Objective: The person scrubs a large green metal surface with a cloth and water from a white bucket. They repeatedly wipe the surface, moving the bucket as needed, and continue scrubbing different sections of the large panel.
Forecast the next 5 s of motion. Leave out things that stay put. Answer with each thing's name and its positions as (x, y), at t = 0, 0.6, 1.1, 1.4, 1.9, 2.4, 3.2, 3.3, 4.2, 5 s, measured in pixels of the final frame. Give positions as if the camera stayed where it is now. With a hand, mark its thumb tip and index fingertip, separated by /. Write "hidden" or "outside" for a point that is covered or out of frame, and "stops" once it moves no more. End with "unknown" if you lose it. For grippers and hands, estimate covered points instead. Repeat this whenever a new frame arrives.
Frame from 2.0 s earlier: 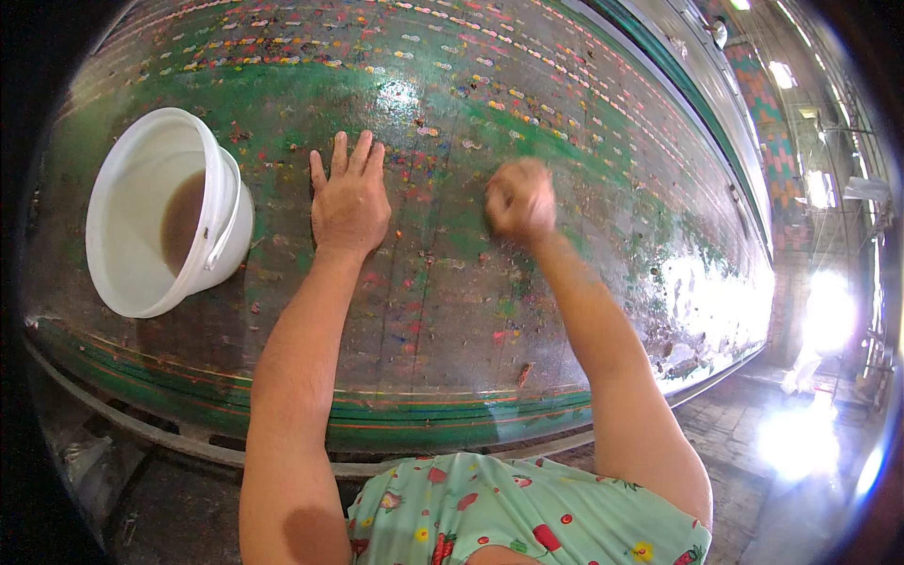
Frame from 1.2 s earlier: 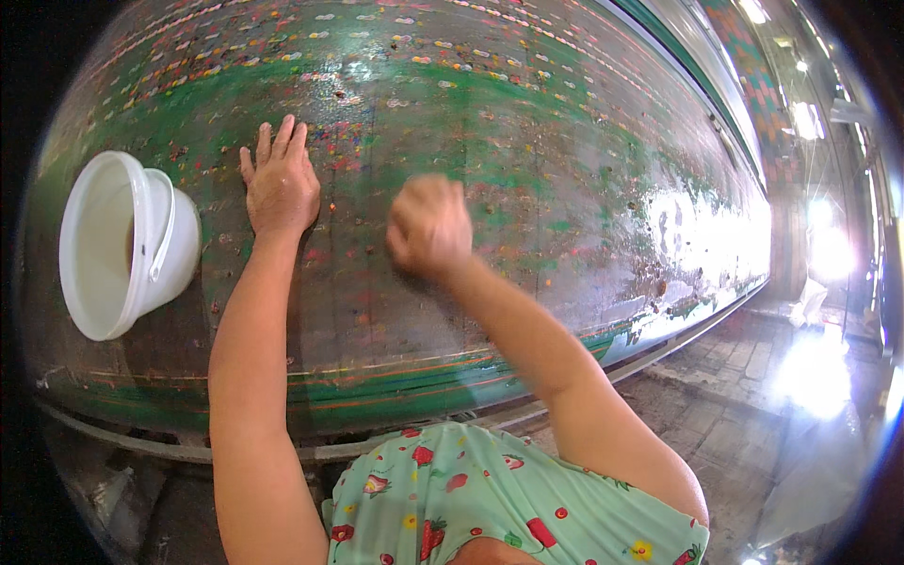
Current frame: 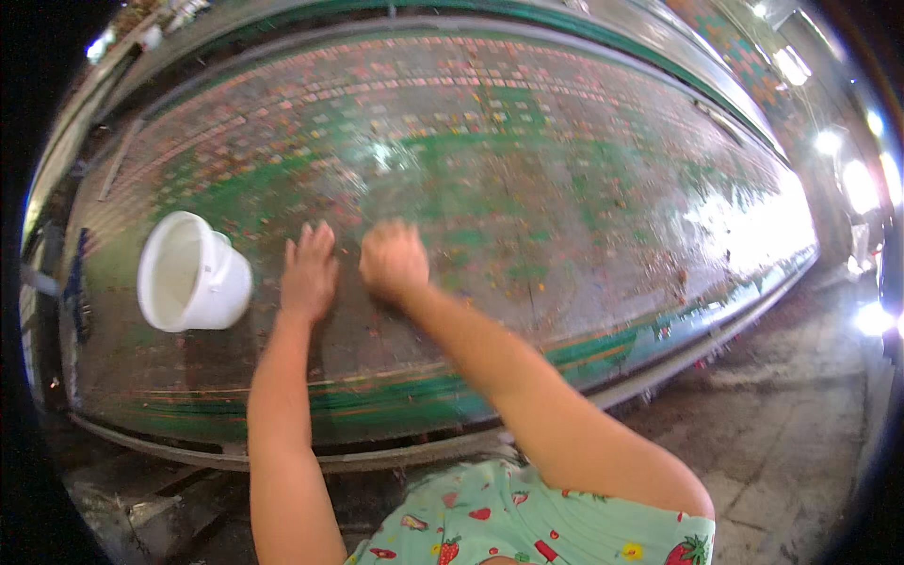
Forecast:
white plastic bucket: (194, 274) (194, 274) (194, 274) (192, 271) (130, 263) (120, 268) stops
small scrubbing pad: (379, 275) (475, 286) (498, 279) (396, 287) (388, 224) (337, 164) (343, 141) (324, 166) (354, 202) (198, 246)
left hand: (335, 264)/(328, 233) (448, 326)/(418, 280) (323, 361)/(309, 317) (214, 318)/(202, 294) (139, 300)/(132, 297) (170, 325)/(165, 302) (215, 270)/(193, 248) (214, 268)/(193, 247) (213, 265)/(194, 245) (192, 270)/(174, 254)
right hand: (368, 254)/(375, 240) (467, 280)/(472, 270) (489, 264)/(503, 250) (395, 278)/(399, 261) (379, 214)/(385, 211) (333, 155)/(338, 153) (336, 136)/(340, 135) (323, 158)/(326, 156) (351, 184)/(356, 181) (195, 239)/(196, 231)

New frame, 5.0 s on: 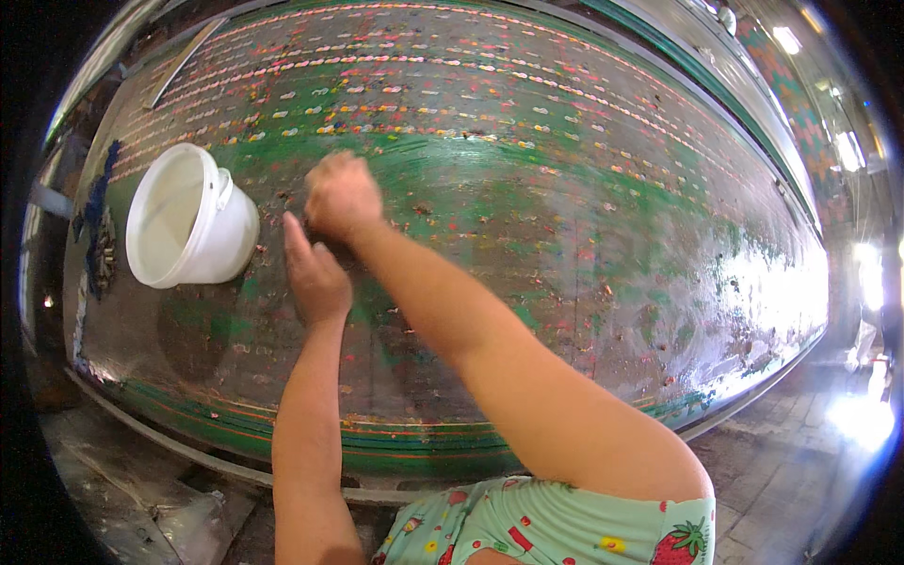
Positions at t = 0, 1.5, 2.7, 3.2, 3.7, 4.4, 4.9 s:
small scrubbing pad: (325, 206) (435, 148) (528, 247) (566, 250) (398, 292) (433, 279) (491, 292)
left hand: (321, 243)/(291, 214) (343, 306)/(331, 259) (309, 314)/(297, 283) (328, 337)/(307, 305) (295, 356)/(269, 326) (278, 352)/(259, 328) (266, 356)/(255, 332)
right hand: (323, 197)/(325, 185) (427, 154)/(428, 149) (516, 240)/(519, 235) (567, 228)/(570, 227) (395, 307)/(390, 289) (433, 266)/(439, 252) (474, 289)/(477, 279)

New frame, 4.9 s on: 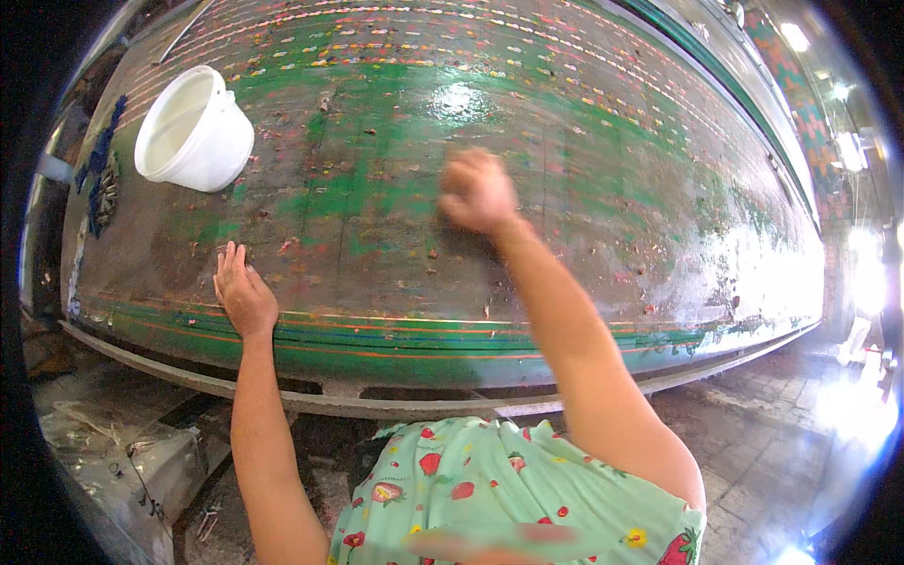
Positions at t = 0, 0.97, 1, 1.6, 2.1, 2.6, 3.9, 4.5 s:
small scrubbing pad: (460, 198) (606, 248) (609, 249) (605, 244) (312, 224) (326, 287) (385, 249) (526, 196)
left hand: (247, 266)/(240, 244) (262, 256)/(233, 247) (280, 254)/(246, 241) (417, 319)/(424, 268) (178, 268)/(167, 245) (164, 273)/(161, 254) (329, 221)/(324, 183) (294, 206)/(297, 182)
right hand: (445, 195)/(448, 185) (601, 231)/(604, 231) (604, 232)/(608, 231) (602, 230)/(610, 225) (304, 217)/(309, 203) (316, 293)/(313, 285) (390, 243)/(398, 234) (530, 181)/(536, 181)

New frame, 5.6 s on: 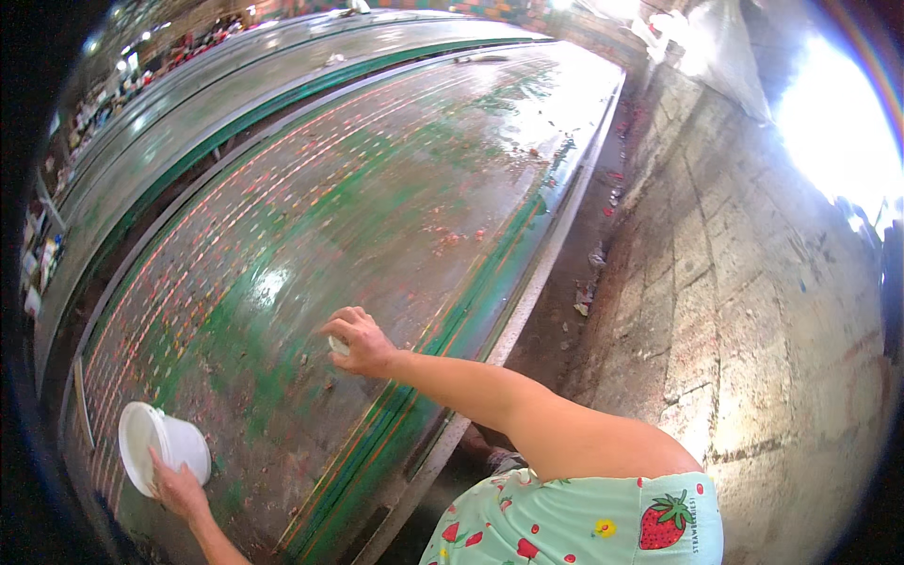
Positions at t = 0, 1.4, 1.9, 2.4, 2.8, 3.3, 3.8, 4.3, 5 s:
white plastic bucket: (162, 449) (311, 253) (435, 149) (484, 128) (499, 125) (553, 113) (560, 101) (572, 92) (575, 79)
small scrubbing pad: (340, 343) (618, 173) (640, 167) (620, 128) (634, 139) (635, 139) (637, 131) (639, 124) (632, 96)
left hand: (177, 467)/(145, 447) (330, 278)/(311, 268) (450, 164)/(437, 153) (499, 139)/(492, 129) (517, 133)/(509, 126) (570, 120)/(564, 112) (574, 109)/(573, 105) (583, 97)/(580, 92) (584, 85)/(583, 81)
right hand: (337, 354)/(327, 330) (610, 172)/(614, 168) (635, 164)/(638, 163) (618, 128)/(618, 126) (631, 139)/(631, 138) (632, 139)/(632, 139) (640, 131)/(642, 132) (637, 123)/(638, 123) (631, 96)/(632, 96)

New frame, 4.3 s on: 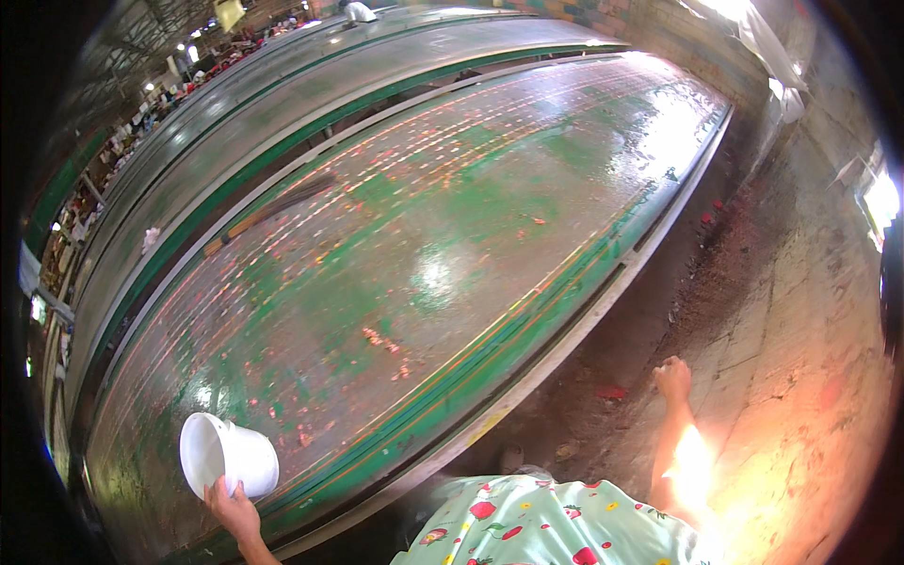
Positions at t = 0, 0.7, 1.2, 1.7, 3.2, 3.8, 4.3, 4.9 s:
white plastic bucket: (227, 458) (335, 331) (405, 276) (509, 234) (628, 129) (674, 107) (690, 99) (698, 96)
small scrubbing pad: (662, 371) (702, 243) (727, 253) (724, 212) (726, 153) hidden hidden hidden
left hand: (234, 487)/(222, 479) (345, 370)/(337, 361) (408, 312)/(401, 300) (524, 255)/(505, 249) (641, 141)/(636, 133) (684, 117)/(683, 111) (699, 110)/(698, 107) (705, 105)/(705, 102)
right hand: (658, 370)/(667, 361) (697, 245)/(702, 239) (722, 252)/(727, 250) (721, 212)/(724, 212) (725, 152)/(725, 153) (730, 161)/(731, 162) (718, 157)/(718, 158) (728, 153)/(728, 154)

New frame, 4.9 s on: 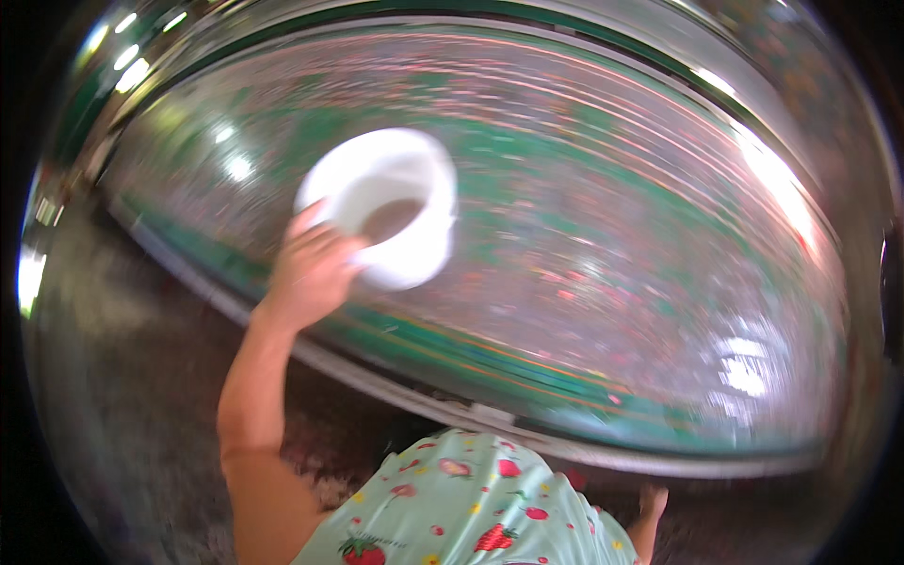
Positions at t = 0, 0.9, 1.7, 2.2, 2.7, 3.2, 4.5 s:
white plastic bucket: (380, 208) (600, 238) (778, 319) (807, 355) (813, 380) stops
small scrubbing pad: hidden (686, 528) (769, 499) (777, 505) (821, 467) (834, 406) (834, 376)
left hand: (358, 261)/(359, 249) (589, 277)/(593, 261) (783, 346)/(791, 340) (810, 383)/(817, 379) (815, 405)/(821, 397) (813, 397)/(821, 390) (795, 406)/(800, 392)
right hand: (642, 486)/(644, 486) (686, 525)/(688, 529) (766, 498)/(769, 499) (775, 503)/(777, 504) (821, 464)/(822, 464) (831, 407)/(836, 400) (831, 370)/(832, 371)

